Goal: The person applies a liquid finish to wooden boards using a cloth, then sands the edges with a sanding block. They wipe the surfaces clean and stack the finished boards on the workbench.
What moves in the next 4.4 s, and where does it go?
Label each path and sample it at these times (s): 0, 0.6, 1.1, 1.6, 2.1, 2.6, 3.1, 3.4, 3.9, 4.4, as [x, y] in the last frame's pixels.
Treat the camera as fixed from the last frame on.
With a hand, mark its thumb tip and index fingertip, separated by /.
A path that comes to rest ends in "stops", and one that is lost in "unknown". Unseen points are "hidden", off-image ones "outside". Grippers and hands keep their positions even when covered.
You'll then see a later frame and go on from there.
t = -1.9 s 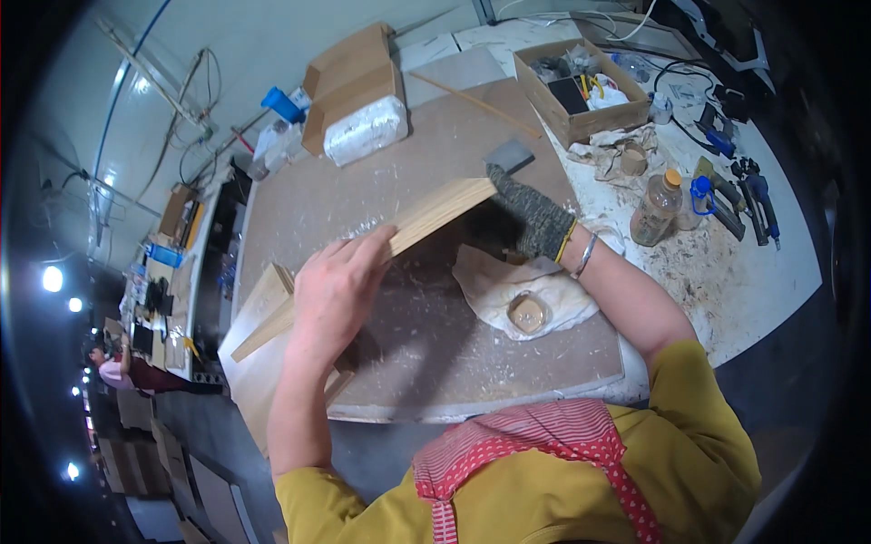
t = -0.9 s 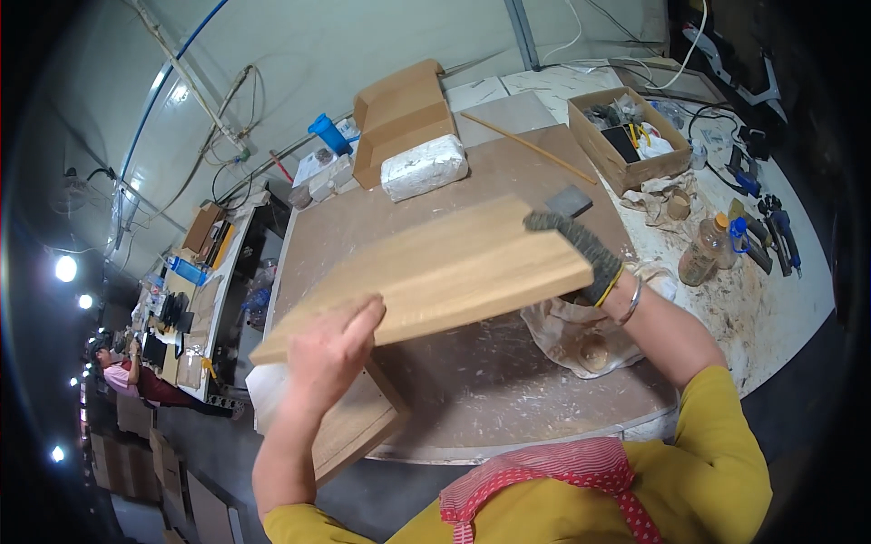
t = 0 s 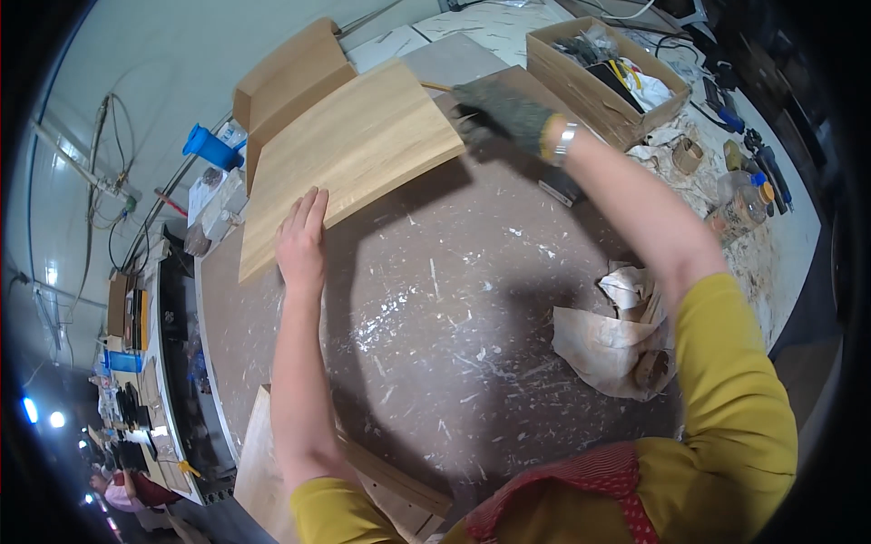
light wooden board: [347, 156] [345, 140] [339, 141] [332, 142] stops
small clear plastic cup of tan paste: [655, 370] [655, 370] [655, 370] [655, 370] [655, 370] [648, 367] [657, 382] [654, 393] [655, 368] [646, 334]
dark metal scraper blade: hidden [697, 302] [697, 302] [697, 302] [697, 302] [705, 303] [714, 362] [710, 368] [706, 308] [705, 328]
left hand: [314, 224]/[321, 194] [316, 207]/[322, 171] [275, 435]/[253, 416] [420, 537]/[381, 525] [461, 518]/[434, 505] [645, 382]/[616, 338] [644, 392]/[643, 350] [640, 409]/[636, 362] [653, 392]/[619, 344] [653, 351]/[613, 322]
right hand: [463, 94]/[466, 115] [770, 331]/[766, 316] [710, 368]/[720, 329] [661, 374]/[681, 315] [717, 308]/[717, 294] [711, 309]/[713, 301] [723, 358]/[719, 347] [723, 364]/[719, 360] [718, 308]/[711, 314] [715, 329]/[710, 321]

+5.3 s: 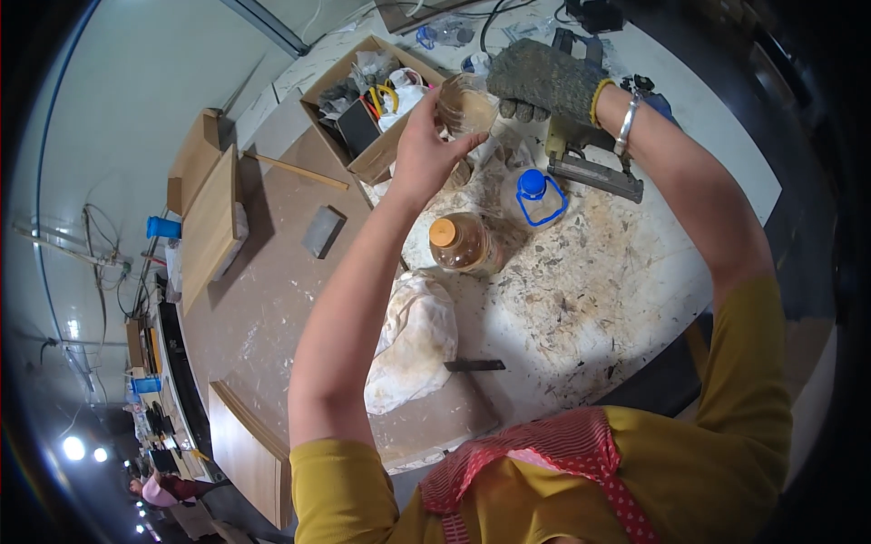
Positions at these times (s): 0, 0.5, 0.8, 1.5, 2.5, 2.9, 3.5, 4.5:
small clear plastic cup of tan paste: [465, 109] [520, 108] [511, 105] hidden hidden hidden hidden hidden
clear bottle with blue cap and handle: [533, 199] [533, 199] [533, 199] [524, 91] [503, 115] stops
plastic bottle with orange cap: [463, 242] [463, 242] [463, 242] [463, 242] [466, 251] [523, 219] stops
stained white cloth: [411, 340] [411, 340] [411, 340] [411, 340] [395, 345] [399, 361] stops
small tan sanding block: hidden hidden hidden hidden [313, 333] [313, 333] [335, 340] [462, 265]
left hand: [482, 139]/[444, 92] [388, 198]/[382, 184] [399, 170]/[394, 178] [344, 266]/[348, 265] [398, 381]/[384, 359] [350, 346]/[339, 342] [333, 349]/[332, 303] [438, 151]/[426, 159]
right hand: [496, 94]/[491, 84] [532, 90]/[535, 83] [543, 181]/[531, 135] [529, 70]/[521, 47] [476, 255]/[441, 226] [537, 210]/[516, 181] [438, 306]/[422, 285] [479, 272]/[463, 268]

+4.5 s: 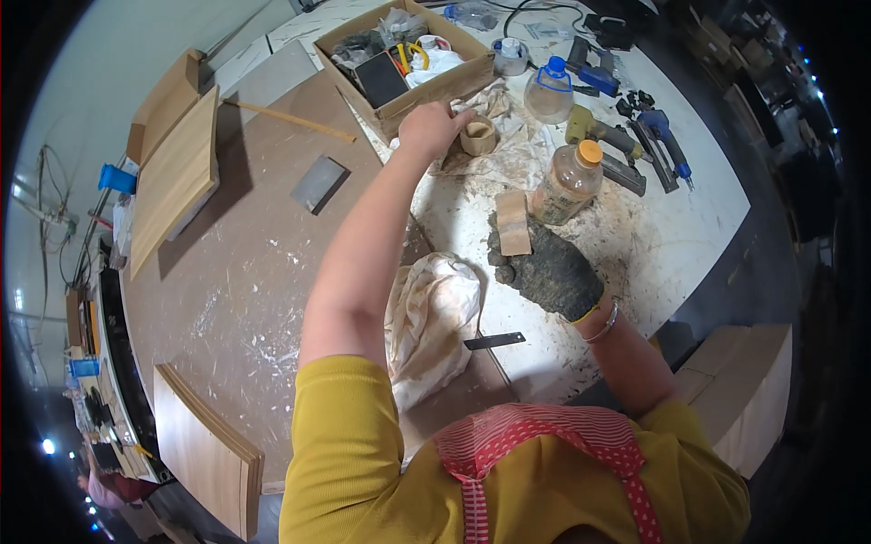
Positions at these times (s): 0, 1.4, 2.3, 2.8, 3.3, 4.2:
small tan sanding block: [513, 222] [296, 343] [311, 327] [484, 397] [570, 453] [585, 450]
scissors with yellow and orange handles: [410, 57] [416, 50] outside [662, 361] [598, 461] [604, 469]
left hand: [468, 115]/[448, 123] [273, 355]/[293, 327] [291, 337]/[301, 297] [459, 364]/[498, 339] [563, 427]/[575, 418] [584, 426]/[587, 431]
right hand: [521, 234]/[499, 230] [408, 52]/[420, 50] outside [646, 394]/[641, 381] [593, 494]/[630, 466] [589, 500]/[620, 480]

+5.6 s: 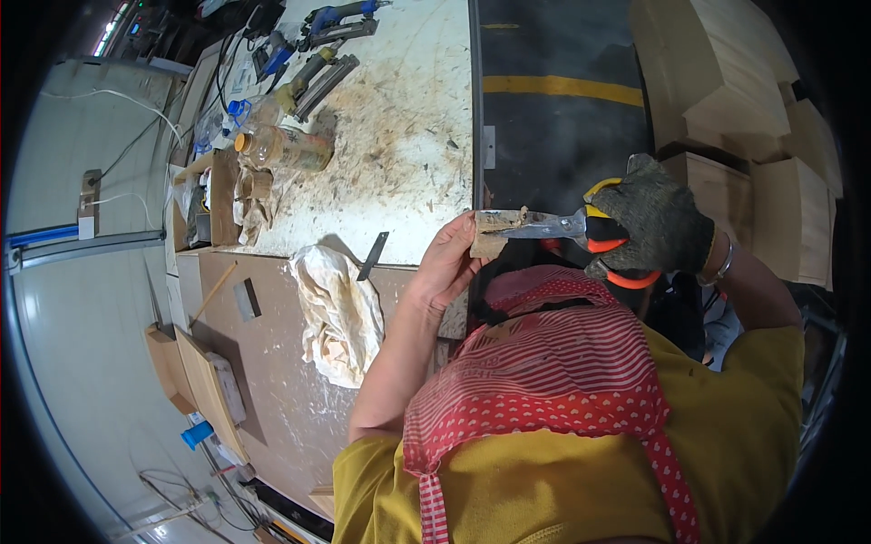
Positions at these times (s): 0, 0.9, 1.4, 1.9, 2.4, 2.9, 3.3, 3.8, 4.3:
small tan sanding block: [493, 234] [503, 230] [508, 224] [501, 208] [502, 209] [472, 210] [475, 216] [481, 228] [424, 241]
scissors with yellow and orange handles: [577, 226] [587, 226] [603, 195] [571, 214] [578, 200] [573, 214] [563, 237] [560, 223] [585, 163]
left hand: [470, 219]/[487, 217] [482, 207]/[505, 209] [494, 207]/[517, 205] [480, 199]/[496, 181] [485, 202]/[501, 189] [448, 204]/[464, 192] [455, 206]/[470, 199] [459, 212]/[474, 206] [396, 237]/[426, 224]
right hand: [606, 269]/[599, 208] [609, 253]/[605, 224] [610, 236]/[609, 213] [585, 260]/[591, 197] [581, 242]/[594, 221] [598, 255]/[596, 207] [592, 264]/[584, 202] [589, 252]/[582, 207] [596, 191]/[597, 161]

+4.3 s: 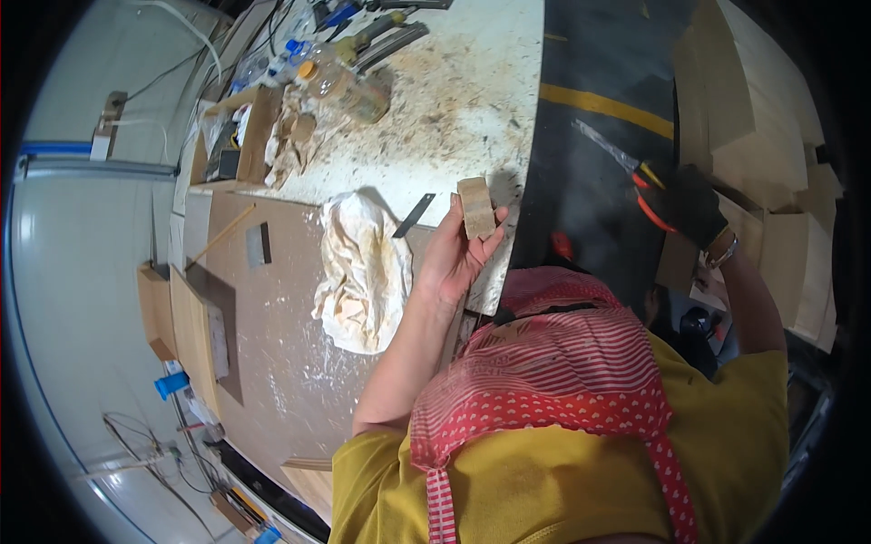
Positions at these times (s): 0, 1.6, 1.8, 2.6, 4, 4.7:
small tan sanding block: [476, 207] [282, 281] [264, 226] [314, 132] [304, 125] [304, 124]
scissors with yellow and orange handles: [633, 167] [249, 126] stops
left hand: [450, 196]/[480, 190] [270, 297]/[271, 282] [254, 245]/[254, 227] [290, 132]/[287, 140] [266, 153]/[271, 157] [277, 149]/[287, 154]
right hand: [640, 194]/[645, 168] [231, 129]/[231, 123] [264, 174]/[268, 180] [313, 135]/[318, 134] [309, 115]/[302, 121] [304, 115]/[302, 118]

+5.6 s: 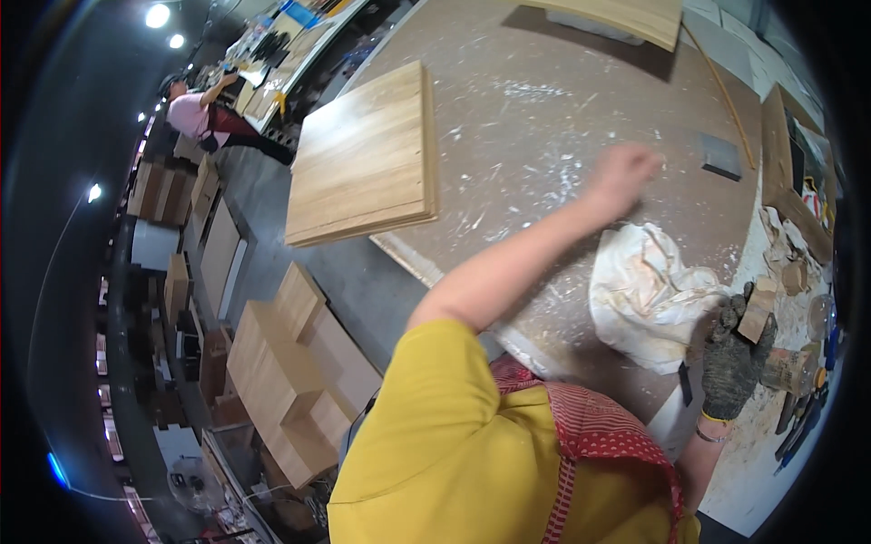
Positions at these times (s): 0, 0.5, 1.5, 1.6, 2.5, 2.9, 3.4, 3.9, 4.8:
light wooden board with drilled holes: [361, 156] [378, 162] [376, 182] [382, 184] [383, 183] [383, 182] [385, 181] stops
small tan sanding block: [757, 309] [542, 278] [356, 261] [346, 258] [327, 253] [314, 247] [350, 244] [361, 239] [388, 234]
left hand: [651, 165]/[645, 169] [335, 231]/[330, 184] [340, 177]/[350, 149] [361, 174]/[372, 146] [369, 176]/[379, 148] [367, 175]/[378, 148] stops
right hand: [765, 331]/[749, 296] [562, 286]/[540, 259] [354, 270]/[361, 251] [345, 270]/[351, 247] [317, 265]/[330, 247] [315, 265]/[324, 242] [342, 262]/[352, 241] [353, 256]/[364, 236] [379, 250]/[393, 232]

